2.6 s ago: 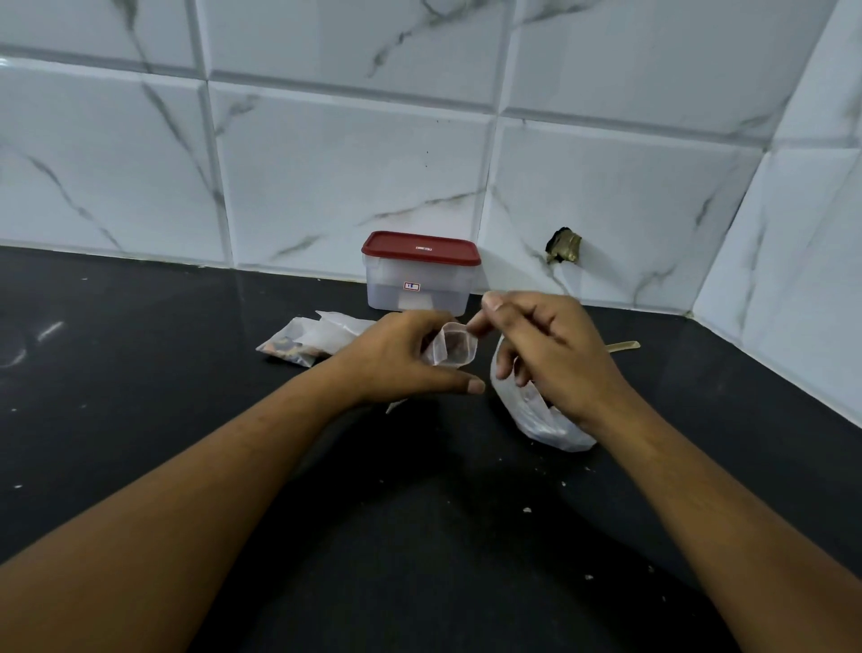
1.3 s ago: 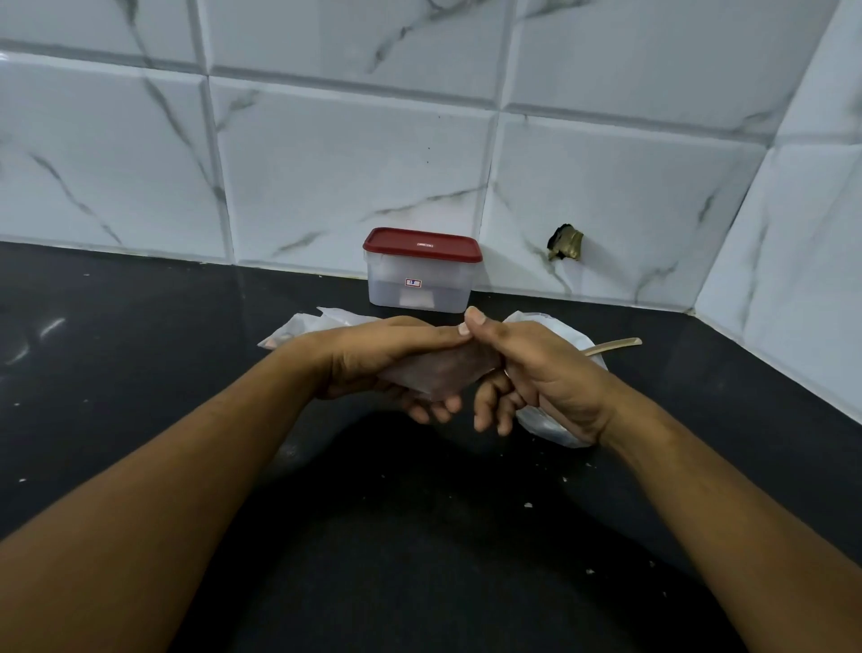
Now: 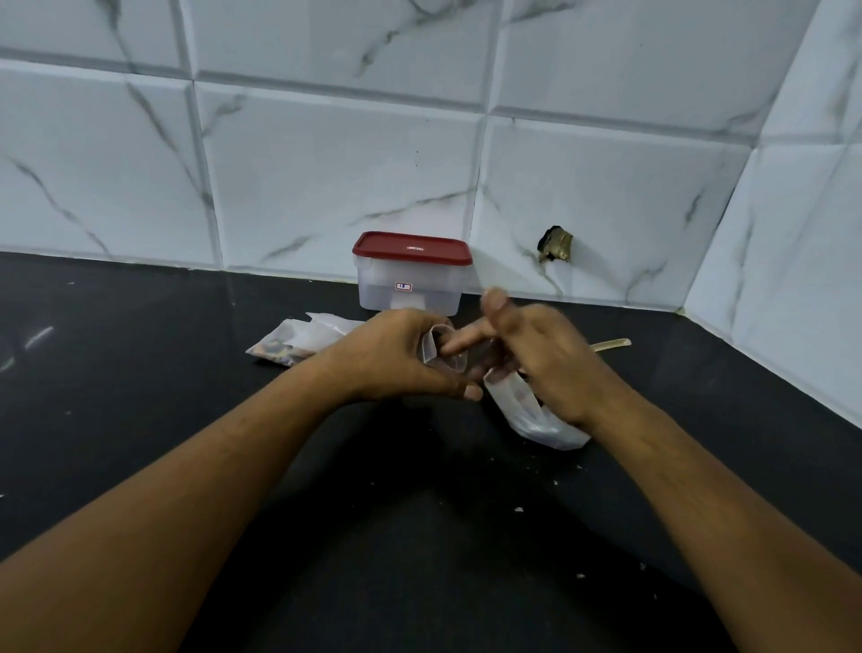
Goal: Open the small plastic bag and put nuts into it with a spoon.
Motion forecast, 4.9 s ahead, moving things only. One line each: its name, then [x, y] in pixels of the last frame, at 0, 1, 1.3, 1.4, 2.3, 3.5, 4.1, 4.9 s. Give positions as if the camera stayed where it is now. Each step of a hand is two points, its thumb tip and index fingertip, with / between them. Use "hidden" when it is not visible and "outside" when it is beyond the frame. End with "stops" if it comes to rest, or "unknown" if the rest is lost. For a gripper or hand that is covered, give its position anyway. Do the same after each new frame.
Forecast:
small clear zip bag: [442, 349] [473, 375] [482, 383] [482, 387] [479, 389] [466, 373] [454, 354] [451, 342]
small wooden spoon: [602, 346] [569, 328] [589, 353] [583, 355] [555, 360] [577, 328] [490, 337] [529, 301]
left hand: [480, 390]/[464, 354] [514, 410]/[496, 365] [521, 418]/[501, 375] [523, 423]/[502, 377] [522, 424]/[503, 374] [512, 403]/[484, 366] [504, 383]/[481, 356] [501, 362]/[476, 333]
right hand: [491, 288]/[448, 350] [589, 286]/[569, 307] [607, 303]/[585, 325] [601, 307]/[581, 332] [576, 323]/[554, 346] [615, 305]/[593, 314] [481, 343]/[467, 342] [562, 271]/[541, 283]

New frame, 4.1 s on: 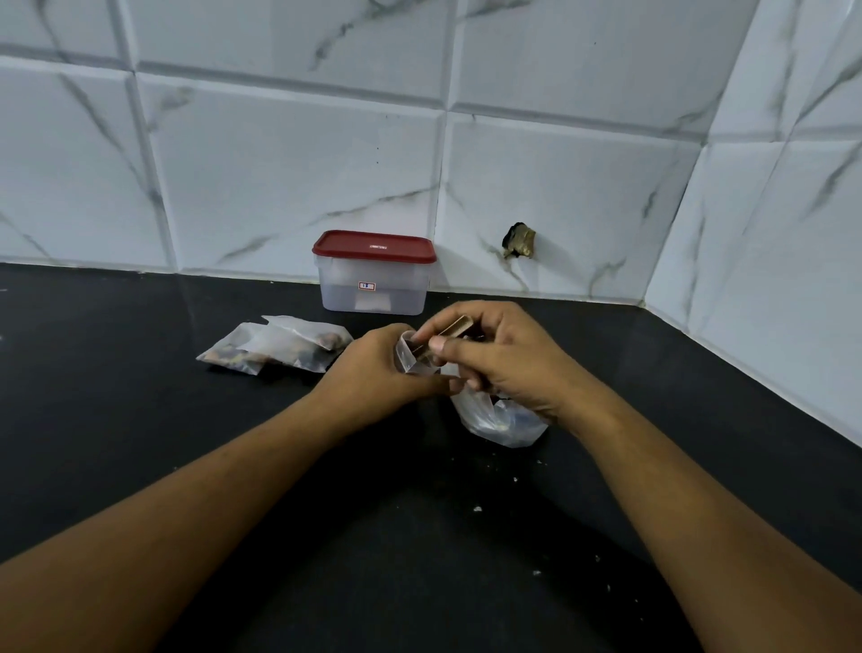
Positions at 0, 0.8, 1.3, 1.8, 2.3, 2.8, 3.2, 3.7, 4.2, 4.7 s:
small clear zip bag: [412, 354] [409, 343] [439, 378] [437, 376] [438, 375] [430, 366] [417, 355] [402, 345] [407, 343] [424, 360]
small wooden spoon: [442, 337] [483, 298] [552, 341] [517, 357] [521, 359] [523, 325] [444, 331] [449, 313] [488, 298] [539, 334]
left hand: [463, 382]/[441, 355] [458, 361]/[435, 332] [492, 406]/[470, 380] [485, 402]/[468, 380] [486, 400]/[469, 377] [485, 396]/[450, 361] [473, 380]/[442, 344] [451, 362]/[425, 330] [454, 360]/[427, 326] [468, 386]/[445, 348]
right hand: [438, 342]/[423, 342] [517, 268]/[497, 281] [562, 281]/[550, 321] [521, 312]/[511, 344] [535, 320]/[524, 343] [548, 288]/[536, 307] [444, 322]/[442, 325] [463, 317]/[447, 309] [517, 276]/[506, 283] [541, 304]/[536, 317]

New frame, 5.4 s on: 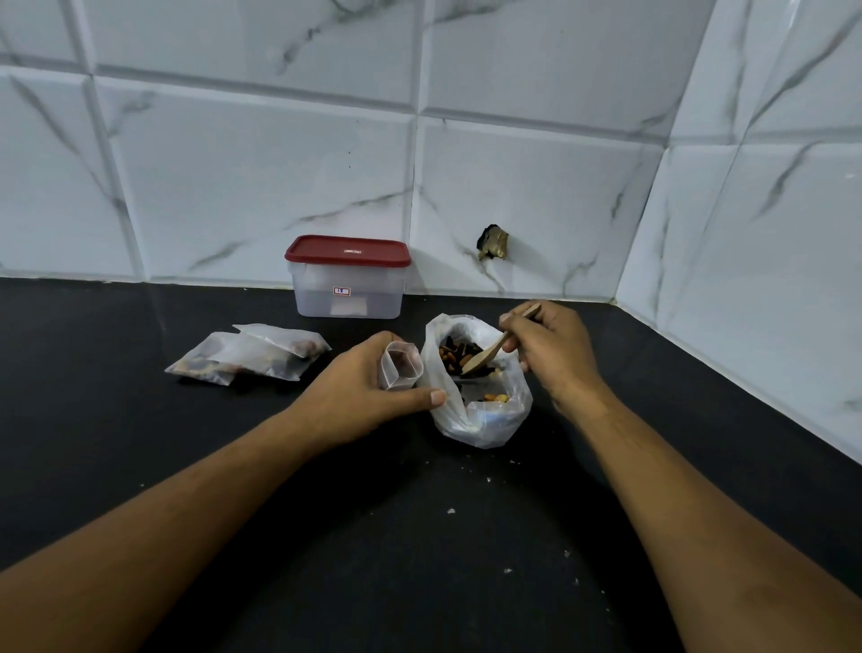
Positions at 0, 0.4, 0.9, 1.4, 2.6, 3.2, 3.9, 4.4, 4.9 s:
small clear zip bag: [400, 366] [400, 364] [400, 365] [401, 365] [395, 358] [386, 354] [370, 343] stops
small wooden spoon: [497, 345] [493, 345] [482, 339] [486, 343] [499, 326] [427, 325] [414, 317] [422, 315] [420, 332]
left hand: [443, 391]/[422, 352] [446, 391]/[422, 351] [443, 391]/[422, 351] [444, 391]/[424, 351] [444, 382]/[414, 345] [431, 371]/[400, 338] [417, 353]/[391, 324] [421, 355]/[395, 324] [418, 359]/[396, 339]
right hand: [507, 319]/[501, 328] [506, 321]/[500, 328] [492, 320]/[487, 323] [500, 326]/[495, 333] [527, 313]/[515, 317] [439, 307]/[433, 314] [432, 322]/[417, 316] [444, 307]/[430, 304] [445, 324]/[425, 326]

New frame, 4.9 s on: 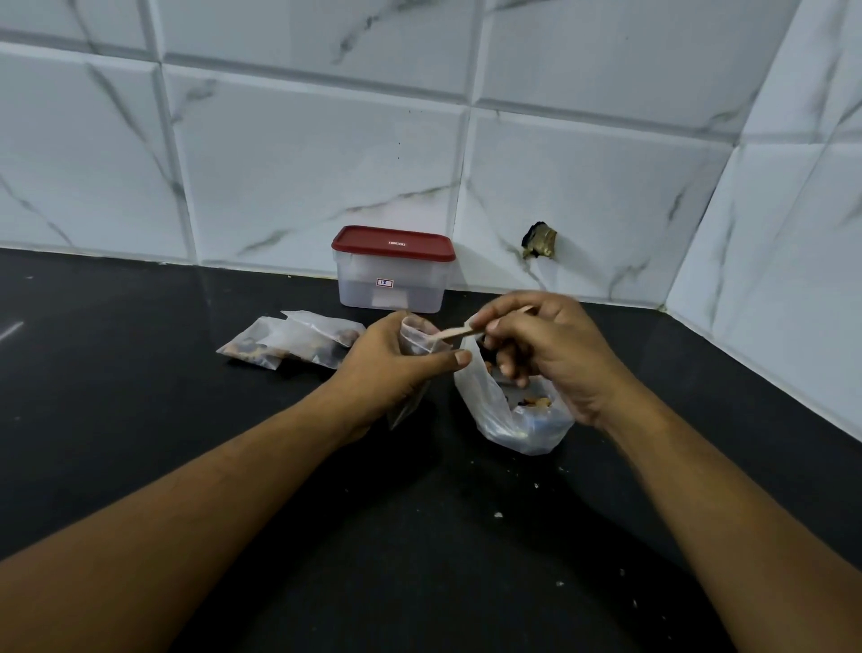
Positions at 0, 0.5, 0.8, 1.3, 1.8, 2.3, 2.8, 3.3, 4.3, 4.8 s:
small clear zip bag: [419, 342] [424, 346] [422, 349] [428, 349] [427, 349] [429, 350] [427, 351] [428, 350] [407, 364] [448, 323]
small wooden spoon: [470, 330] [490, 307] [462, 343] [511, 305] [549, 332] [550, 315] [549, 351] [536, 351] [518, 371] [518, 371]
left hand: [466, 357]/[444, 335] [467, 362]/[445, 325] [457, 380]/[445, 330] [459, 377]/[447, 322] [461, 372]/[451, 320] [466, 375]/[452, 320] [464, 374]/[450, 320] [466, 374]/[452, 320] [443, 281]/[433, 326] [433, 300]/[437, 313]
right hand: [497, 324]/[477, 324] [516, 300]/[497, 296] [489, 336]/[467, 341] [540, 288]/[523, 293] [573, 322]/[556, 330] [572, 299]/[557, 306] [565, 339]/[554, 345] [551, 314]/[552, 340] [423, 358]/[433, 335] [449, 340]/[452, 315]

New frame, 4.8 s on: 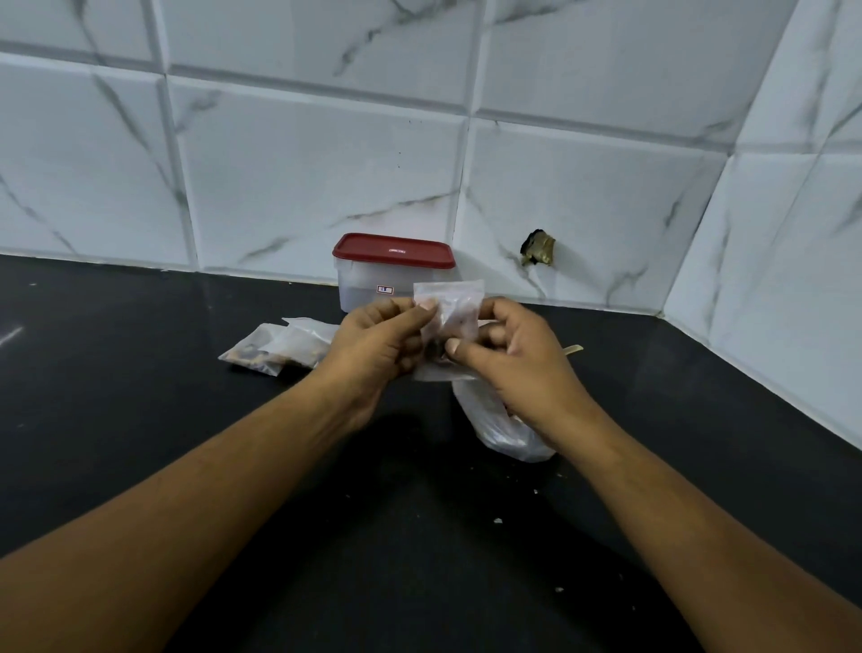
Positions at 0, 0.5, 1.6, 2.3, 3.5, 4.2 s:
small clear zip bag: [448, 330] [450, 323] [449, 331] [418, 307] [441, 344] [449, 347]
left hand: [433, 307]/[438, 320] [428, 298]/[431, 304] [436, 302]/[441, 308] [400, 268]/[407, 277] [436, 314]/[443, 310] [435, 310]/[437, 308]
right hand: [450, 347]/[452, 322] [474, 308]/[474, 307] [458, 320]/[458, 307] [462, 348]/[464, 325] [469, 321]/[473, 319] [470, 319]/[473, 318]

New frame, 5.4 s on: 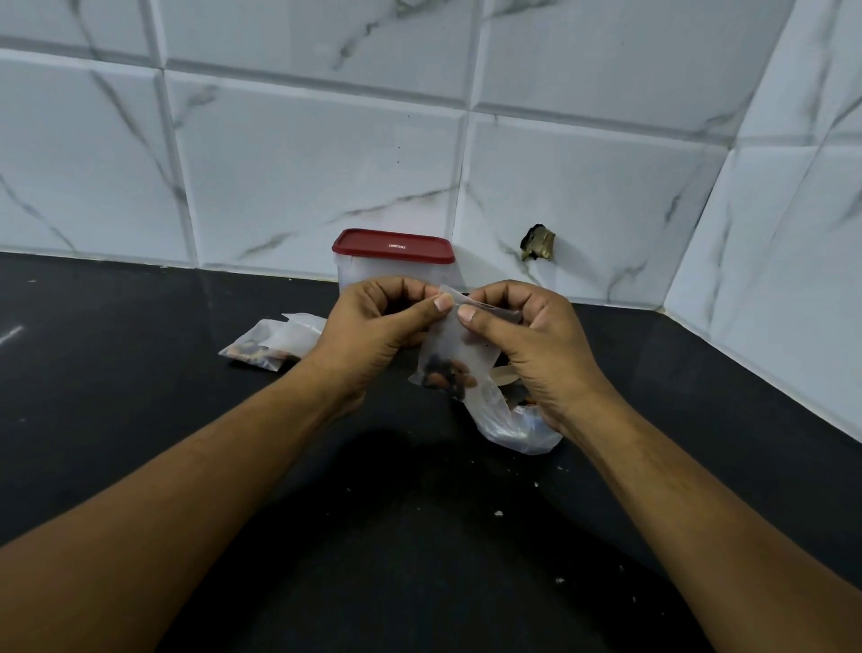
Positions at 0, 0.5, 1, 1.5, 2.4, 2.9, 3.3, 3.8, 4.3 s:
small clear zip bag: [458, 345] [450, 340] [446, 335] [440, 337] [447, 326] [460, 346] [444, 334] [449, 322] [350, 308]
left hand: [442, 302]/[445, 304] [437, 296]/[444, 303] [435, 298]/[437, 298] [441, 304]/[444, 302] [425, 292]/[425, 299] [454, 308]/[449, 317] [433, 291]/[428, 303] [423, 285]/[423, 288] [319, 272]/[299, 267]
right hand: [464, 313]/[464, 309] [463, 311]/[466, 309] [467, 310]/[468, 308] [466, 311]/[472, 307] [483, 308]/[489, 308] [463, 313]/[464, 314] [473, 310]/[473, 319] [489, 300]/[487, 309] [458, 330]/[458, 316]

